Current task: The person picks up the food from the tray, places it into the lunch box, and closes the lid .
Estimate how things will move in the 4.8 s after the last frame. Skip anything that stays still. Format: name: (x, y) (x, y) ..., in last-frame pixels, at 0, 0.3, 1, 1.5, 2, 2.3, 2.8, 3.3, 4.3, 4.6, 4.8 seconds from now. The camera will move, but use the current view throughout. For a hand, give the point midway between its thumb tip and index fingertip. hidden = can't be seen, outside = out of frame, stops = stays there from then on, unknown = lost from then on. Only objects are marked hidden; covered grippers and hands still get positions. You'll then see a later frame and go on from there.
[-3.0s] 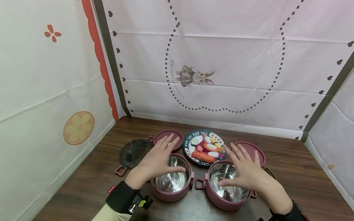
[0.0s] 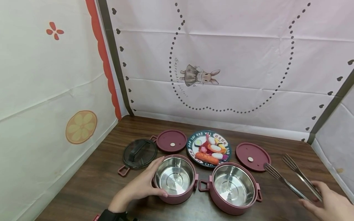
metal tongs: (298, 183) (278, 169) (241, 153) (230, 151) (227, 152) (222, 153) (223, 152) (214, 148) (195, 158) (202, 150) (209, 147)
orange toy sausage: (207, 158) (207, 158) (207, 158) (207, 158) (207, 158) (207, 158) (207, 158) (191, 154) (175, 166) (174, 186) (174, 186)
right hand: (298, 192) (274, 171) (237, 156) (224, 152) (223, 154) (220, 155) (220, 154) (208, 150) (194, 159) (198, 151) (204, 147)

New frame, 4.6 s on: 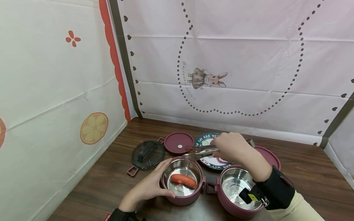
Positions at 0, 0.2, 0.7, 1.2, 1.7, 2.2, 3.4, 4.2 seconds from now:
metal tongs: (209, 151) (216, 148) (224, 146) (224, 149) (226, 152) (225, 148) (205, 154) (204, 153)
small pink toy food piece: (210, 151) (210, 151) (210, 151) (210, 151) (212, 153) (210, 152) (186, 161) (185, 171)
right hand: (206, 152) (211, 149) (220, 148) (222, 150) (223, 153) (221, 151) (203, 156) (202, 155)

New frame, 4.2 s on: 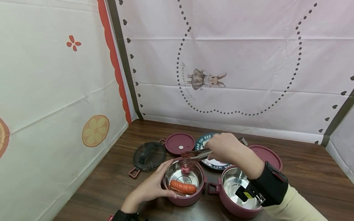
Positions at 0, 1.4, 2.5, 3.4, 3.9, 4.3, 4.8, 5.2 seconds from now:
metal tongs: (205, 153) (220, 147) (240, 148) (230, 146) (213, 154) (209, 158) (210, 157) (212, 157)
orange and white toy sushi: (225, 153) (225, 153) (224, 151) (210, 148) (192, 159) (189, 164) (186, 180) (186, 180)
right hand: (202, 156) (216, 149) (235, 152) (224, 149) (209, 155) (204, 158) (205, 158) (208, 157)

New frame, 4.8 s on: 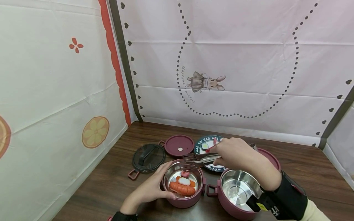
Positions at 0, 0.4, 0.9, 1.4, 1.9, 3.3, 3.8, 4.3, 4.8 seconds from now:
metal tongs: (209, 158) (211, 158) (224, 149) (236, 145) (244, 146) (250, 151) (250, 146) (236, 143) (215, 155)
yellow toy egg sushi: (229, 155) (229, 155) (229, 155) (229, 155) (229, 155) (227, 148) (225, 142) (209, 140) (184, 157)
right hand: (205, 159) (208, 158) (217, 153) (230, 147) (239, 150) (244, 153) (244, 149) (231, 145) (212, 158)

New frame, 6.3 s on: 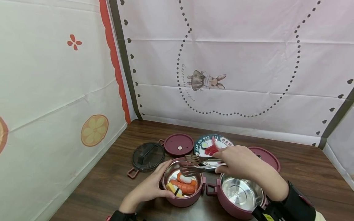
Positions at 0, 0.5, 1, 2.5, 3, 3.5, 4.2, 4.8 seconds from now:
metal tongs: (210, 164) (214, 163) (217, 163) (233, 152) (237, 152) (244, 159) (247, 162) (261, 167)
purple and white toy sushi: (224, 162) (224, 162) (224, 162) (224, 162) (224, 162) (224, 162) (225, 162) (238, 163)
left hand: (167, 174) (167, 174) (166, 174) (209, 188) (222, 187) (220, 183) stops
right hand: (207, 165) (210, 165) (214, 166) (226, 154) (233, 155) (236, 161) (239, 163) (257, 170)

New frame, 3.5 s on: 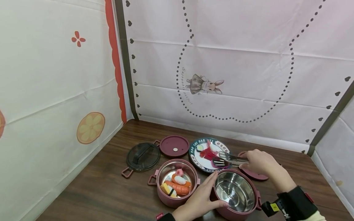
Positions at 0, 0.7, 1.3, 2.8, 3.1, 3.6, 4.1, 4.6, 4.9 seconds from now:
metal tongs: (239, 161) (242, 164) (255, 168) (254, 164) (250, 155) (242, 149) (238, 145) (232, 148) (231, 149)
purple and white toy sushi: (220, 163) (221, 163) (233, 165) (240, 191) stops
right hand: (232, 163) (234, 165) (252, 171) (249, 166) (245, 158) (237, 150) (230, 148) (227, 152) (225, 154)

